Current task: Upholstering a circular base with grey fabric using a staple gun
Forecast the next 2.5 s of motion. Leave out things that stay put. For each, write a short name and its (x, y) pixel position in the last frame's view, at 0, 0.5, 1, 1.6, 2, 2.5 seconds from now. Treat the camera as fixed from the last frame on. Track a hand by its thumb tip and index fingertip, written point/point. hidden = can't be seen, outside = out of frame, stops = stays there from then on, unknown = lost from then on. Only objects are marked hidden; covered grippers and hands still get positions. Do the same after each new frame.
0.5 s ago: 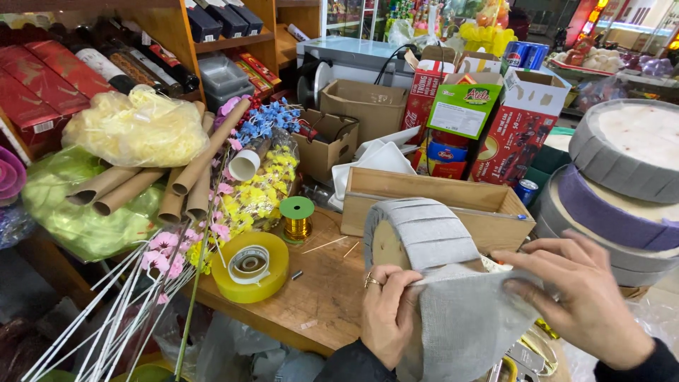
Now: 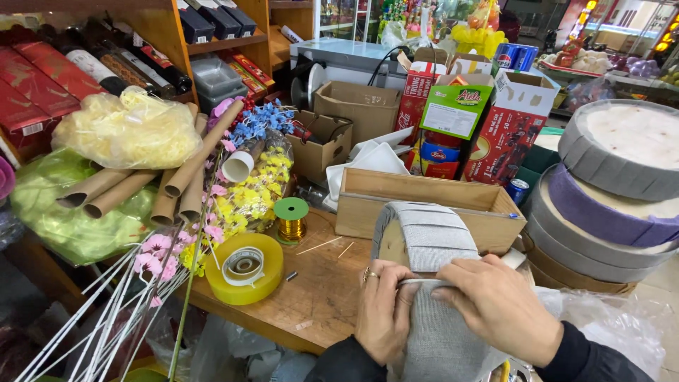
round wooden base with pleated grey fabric rim: (424, 260) (420, 274) (416, 277) (415, 276) (405, 278) (413, 298)
grey fabric strip: (446, 329) (446, 331) (454, 319) (447, 318) (459, 319) (513, 267)
left hand: (413, 283)/(411, 282) (412, 281)/(408, 282) (419, 273)/(417, 276) (410, 255)/(411, 263) (407, 271)/(413, 281) (446, 290)/(445, 256)
right hand: (437, 293)/(448, 294) (438, 290)/(446, 297) (451, 278)/(462, 278) (450, 277)/(461, 277) (438, 289)/(445, 274) (486, 306)/(480, 318)

